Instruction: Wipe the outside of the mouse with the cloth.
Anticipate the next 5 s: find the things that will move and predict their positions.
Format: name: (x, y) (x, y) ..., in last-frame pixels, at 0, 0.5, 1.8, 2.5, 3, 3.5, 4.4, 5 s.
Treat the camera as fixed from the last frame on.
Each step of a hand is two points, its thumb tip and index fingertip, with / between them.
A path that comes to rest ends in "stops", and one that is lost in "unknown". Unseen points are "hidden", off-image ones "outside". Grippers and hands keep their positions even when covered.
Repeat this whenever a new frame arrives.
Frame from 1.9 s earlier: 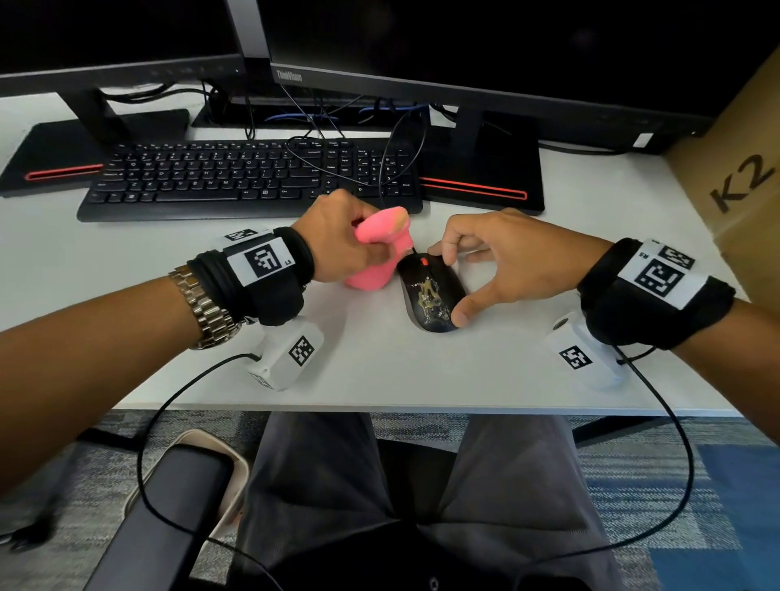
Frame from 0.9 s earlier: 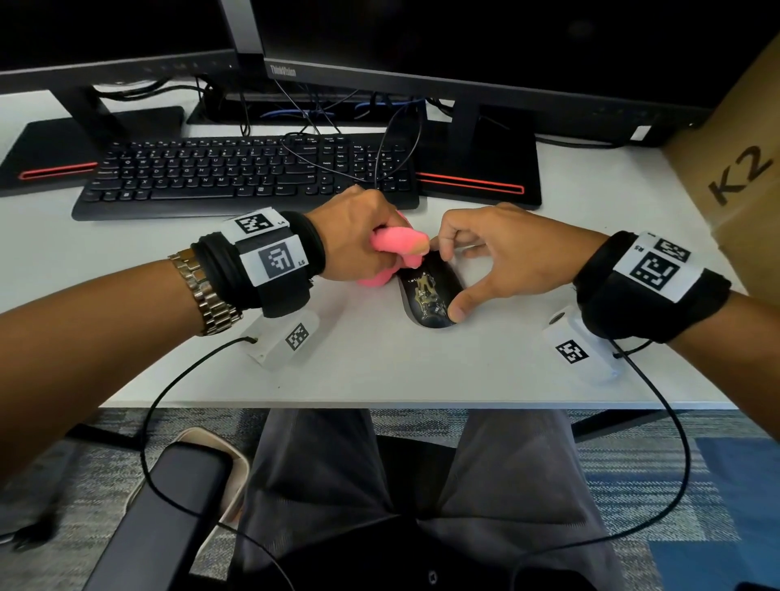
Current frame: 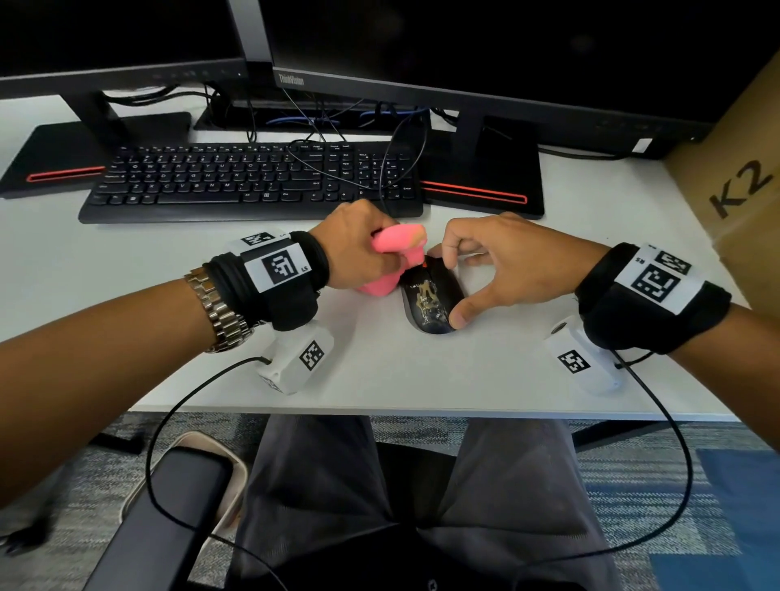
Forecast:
pink cloth: (395, 256) (400, 260) (396, 268) (417, 289) (405, 271) (407, 274) (383, 281) (390, 275)
left hand: (397, 261)/(398, 261) (402, 270)/(421, 270) (407, 276)/(404, 275) (416, 302)/(439, 310) (417, 281)/(426, 286) (418, 280)/(422, 296) (388, 286)/(394, 300) (396, 283)/(404, 285)
right hand: (449, 326)/(451, 272) (448, 325)/(449, 271) (451, 327)/(452, 268) (450, 330)/(451, 269) (448, 327)/(451, 269) (452, 327)/(452, 270) (433, 316)/(406, 257) (436, 321)/(409, 261)

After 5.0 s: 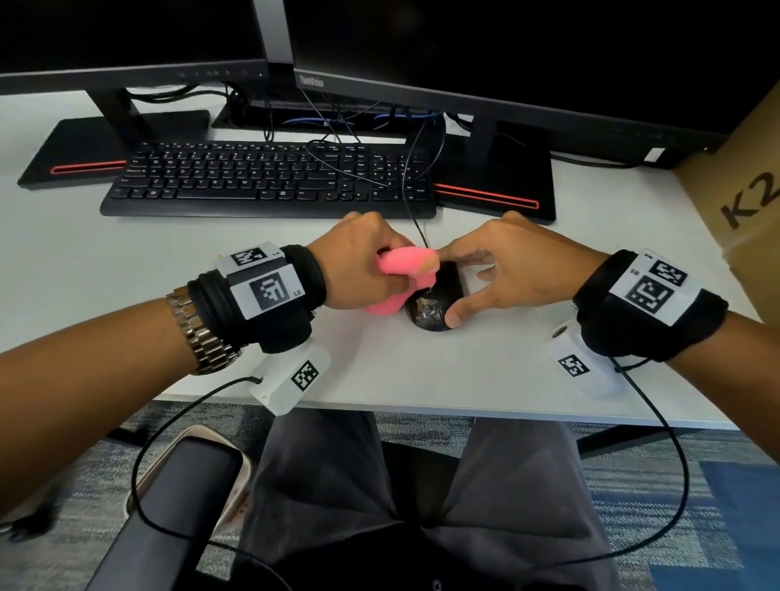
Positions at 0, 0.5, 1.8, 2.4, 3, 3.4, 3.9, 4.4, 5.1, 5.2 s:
pink cloth: (403, 274) (415, 273) (411, 284) (389, 269) (384, 270) (384, 278) (380, 285) (378, 283) (377, 293) (374, 282)
black wired mouse: (434, 296) (436, 299) (436, 296) (434, 295) (421, 294) (422, 299) stops
left hand: (410, 282)/(417, 284) (420, 283)/(409, 284) (420, 294)/(412, 292) (399, 278)/(391, 283) (401, 278)/(392, 278) (399, 286)/(393, 288) (400, 294)/(399, 291) (394, 290)/(402, 283) (388, 302)/(399, 297) (388, 291)/(397, 283)
right hand: (448, 321)/(422, 261) (442, 321)/(424, 274) (447, 318)/(418, 256) (461, 319)/(413, 272) (436, 324)/(412, 279) (446, 324)/(418, 287) (447, 323)/(403, 283) (443, 320)/(398, 278) stops

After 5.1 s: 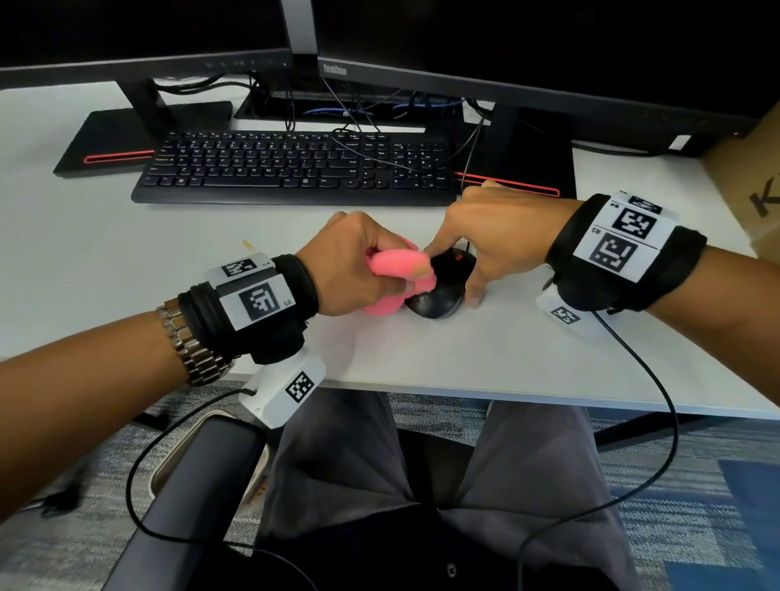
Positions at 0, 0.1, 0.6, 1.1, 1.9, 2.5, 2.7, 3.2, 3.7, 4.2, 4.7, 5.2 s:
pink cloth: (400, 277) (397, 266) (401, 286) (398, 277) (405, 234) (407, 222) (423, 224) (467, 199) (450, 243) (468, 240) (462, 236) (458, 256)
left hand: (411, 285)/(421, 281) (410, 275)/(419, 267) (410, 299)/(424, 297) (410, 288)/(419, 284) (421, 244)/(426, 236) (431, 223)/(422, 207) (448, 220)/(417, 197) (445, 233)/(408, 174) (438, 310)/(418, 218) (451, 313)/(424, 224) (452, 314)/(427, 228) (453, 317)/(433, 222)
right hand: (460, 308)/(414, 265) (459, 308)/(415, 264) (460, 310)/(414, 268) (462, 306)/(418, 265) (463, 300)/(424, 258) (447, 260)/(419, 206) (449, 238)/(427, 192) (470, 217)/(478, 198) (446, 261)/(468, 236) (463, 253)/(481, 230) (465, 251)/(482, 227) (460, 270)/(477, 248)

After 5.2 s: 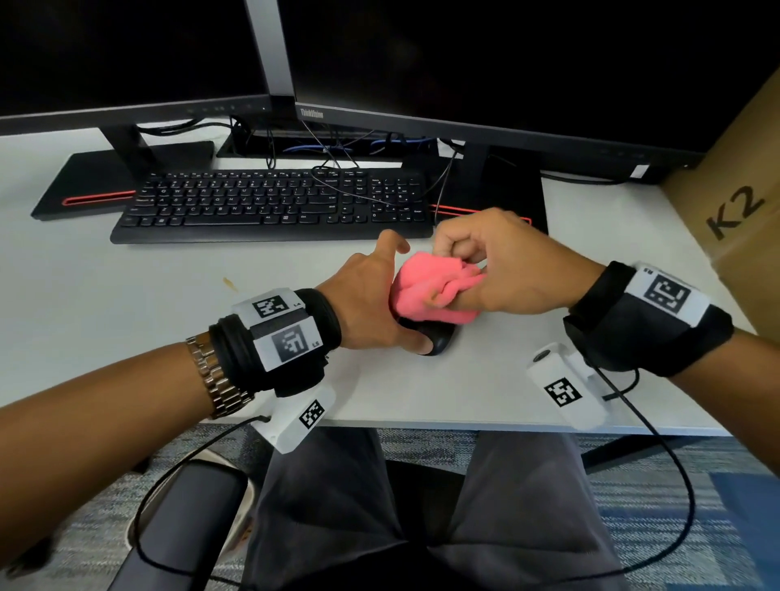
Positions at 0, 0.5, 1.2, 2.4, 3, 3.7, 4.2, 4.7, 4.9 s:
pink cloth: (435, 289) (470, 269) (479, 370) (480, 278) (476, 275) (476, 280) (484, 274) (496, 283) (495, 327)
black wired mouse: (430, 322) (444, 321) stops
left hand: (433, 349)/(411, 256) (407, 331)/(425, 250) (406, 338)/(443, 246) (448, 349)/(448, 244) (449, 350)/(446, 248) (449, 349)/(444, 251) (448, 350)/(443, 257) stops
right hand: (437, 303)/(452, 281) (472, 282)/(488, 263) (496, 366)/(489, 359) (477, 295)/(495, 275) (471, 285)/(493, 265) (480, 290)/(497, 273) (482, 286)/(499, 270) (506, 301)/(518, 283) (515, 341)/(516, 324)

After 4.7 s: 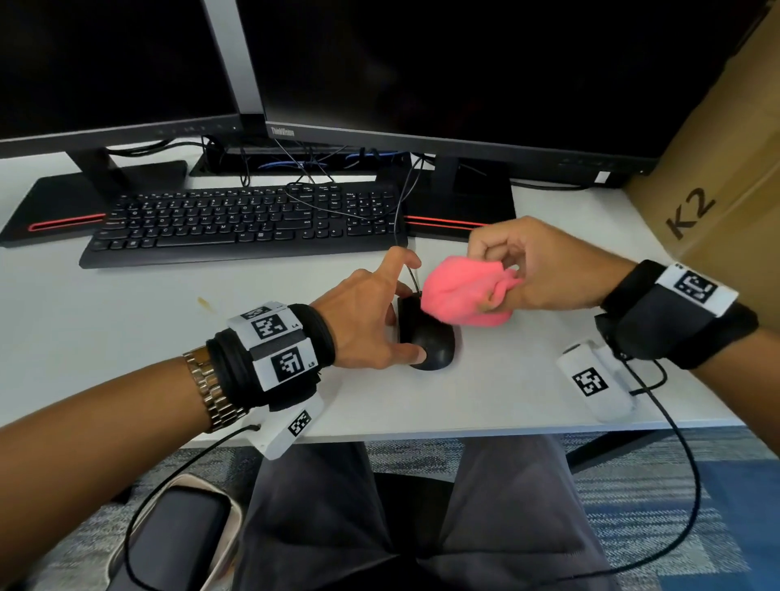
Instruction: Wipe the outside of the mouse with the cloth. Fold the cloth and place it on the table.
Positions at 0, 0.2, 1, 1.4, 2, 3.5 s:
pink cloth: (468, 291) (470, 334) (472, 264) (357, 271) (215, 307) (206, 339)
left hand: (425, 360)/(419, 270) (426, 359)/(418, 270) (402, 310)/(399, 226) (344, 282)/(329, 256) (206, 311)/(202, 294) (168, 369)/(187, 343)
right hand: (479, 308)/(489, 290) (490, 346)/(490, 331) (468, 282)/(475, 252) (358, 281)/(350, 250) (237, 292)/(250, 287) (229, 361)/(232, 348)

